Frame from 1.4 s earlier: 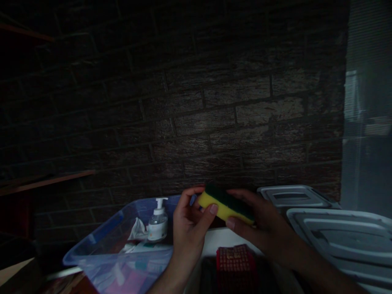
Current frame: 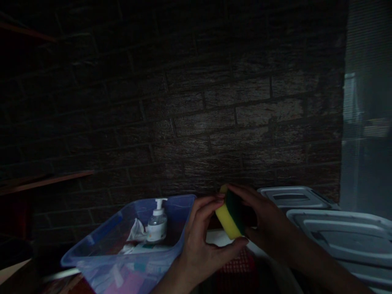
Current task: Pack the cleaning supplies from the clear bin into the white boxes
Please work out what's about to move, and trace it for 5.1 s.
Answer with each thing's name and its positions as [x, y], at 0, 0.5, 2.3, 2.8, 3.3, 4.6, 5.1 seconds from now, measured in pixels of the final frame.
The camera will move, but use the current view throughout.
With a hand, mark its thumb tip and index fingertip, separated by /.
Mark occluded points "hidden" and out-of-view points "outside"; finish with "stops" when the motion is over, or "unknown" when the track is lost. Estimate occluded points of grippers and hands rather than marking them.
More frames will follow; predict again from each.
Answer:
yellow and green sponge: [231, 214] [228, 202] [237, 264] [238, 279] outside stops
left hand: [243, 240]/[222, 203] [220, 215]/[214, 199] [231, 291]/[244, 245] outside/[242, 265] outside/[231, 283] outside/[230, 293] outside
right hand: [247, 223]/[228, 188] [246, 213]/[235, 179] unknown

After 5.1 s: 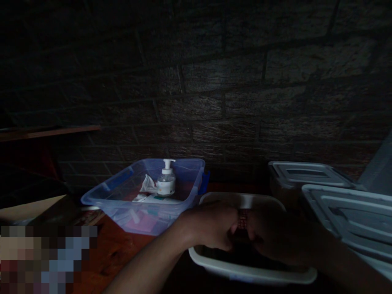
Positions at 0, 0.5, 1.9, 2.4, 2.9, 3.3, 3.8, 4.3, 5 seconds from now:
yellow and green sponge: [242, 250] [242, 250] [242, 250] [242, 250] [247, 255] [253, 276] stops
grey box lid: [361, 216] [361, 216] [361, 216] [361, 216] [361, 216] [361, 216] [361, 216] [361, 216] outside
left hand: [227, 248]/[232, 245] [225, 243]/[232, 247] [229, 243]/[240, 246] [228, 241]/[238, 246] [242, 241]/[240, 239] [233, 218]/[235, 217] [229, 267]/[221, 273] outside outside/[229, 292]

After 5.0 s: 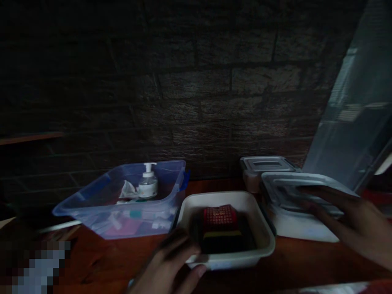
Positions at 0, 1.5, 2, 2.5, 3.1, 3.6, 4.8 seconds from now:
white plastic box: [225, 233] [225, 233] [225, 233] [223, 264] [223, 263] [221, 261] [220, 275]
grey box lid: [306, 192] [312, 210] [236, 221] [223, 218] [223, 221] [220, 220] [218, 233]
left hand: [199, 267]/[206, 259] [180, 233]/[183, 226] [180, 245]/[180, 215] [180, 266]/[181, 231] [178, 266]/[179, 237] [173, 233]/[174, 217] [181, 233]/[174, 216]
right hand: [311, 207]/[300, 194] [341, 166]/[319, 156] [223, 185]/[219, 188] [211, 189]/[211, 192] [237, 192]/[233, 192] [282, 229]/[275, 214] [257, 220]/[254, 212]

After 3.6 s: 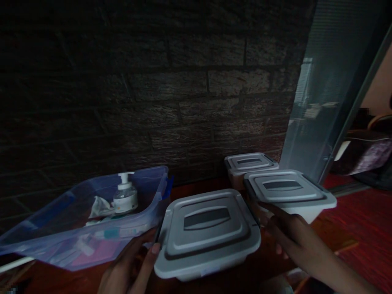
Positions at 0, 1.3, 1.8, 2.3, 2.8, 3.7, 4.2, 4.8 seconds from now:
white plastic box: [209, 266] [208, 282] [206, 275] stops
grey box lid: [207, 224] [205, 237] stops
left hand: [156, 248]/[157, 230] [164, 246]/[157, 228] [164, 238]/[165, 228] unknown
right hand: [264, 221]/[258, 208] [241, 217]/[239, 210] [241, 215]/[238, 214] [251, 226]/[251, 212] [226, 242]/[216, 216] [255, 224]/[256, 250] [246, 223]/[242, 216] [242, 225]/[238, 223]

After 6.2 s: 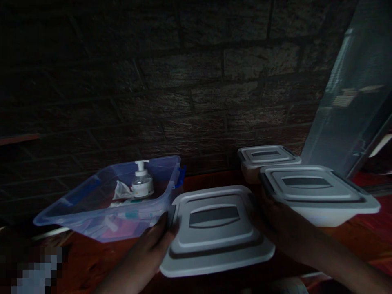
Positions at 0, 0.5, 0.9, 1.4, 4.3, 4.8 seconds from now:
white plastic box: [216, 257] [218, 256] [218, 256] [217, 256] [290, 190] [330, 168]
grey box lid: [214, 221] [215, 221] [215, 221] [215, 221] [274, 142] [313, 137]
right hand: [252, 211]/[253, 217] [253, 213]/[254, 216] [253, 212]/[251, 213] [254, 214]/[251, 216] [390, 133]/[357, 127] [391, 138]/[373, 133]

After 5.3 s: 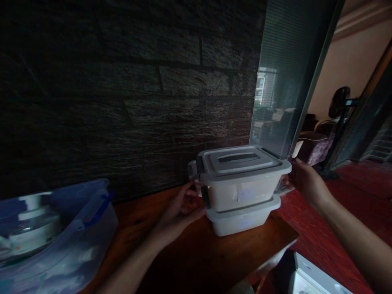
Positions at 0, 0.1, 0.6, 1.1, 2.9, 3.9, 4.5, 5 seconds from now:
white plastic box: [241, 187] [241, 187] [243, 189] [249, 193] stops
grey box lid: [239, 160] [240, 160] [241, 161] [246, 164] stops
white box with grey lid: [242, 217] [242, 217] [244, 218] [250, 224] stops
small white lidded box: [194, 172] [194, 172] [194, 172] [194, 172] [194, 172] [158, 217] outside outside
left hand: [206, 205]/[199, 182] [208, 214]/[200, 188] [223, 219]/[209, 191] [232, 229]/[211, 198] [185, 176]/[187, 181] [146, 215]/[147, 219] [80, 287]/[96, 271] [65, 291]/[83, 280]
right hand: [289, 165]/[282, 171] [285, 172]/[278, 175] [273, 188]/[265, 185] [278, 191]/[271, 188] unknown

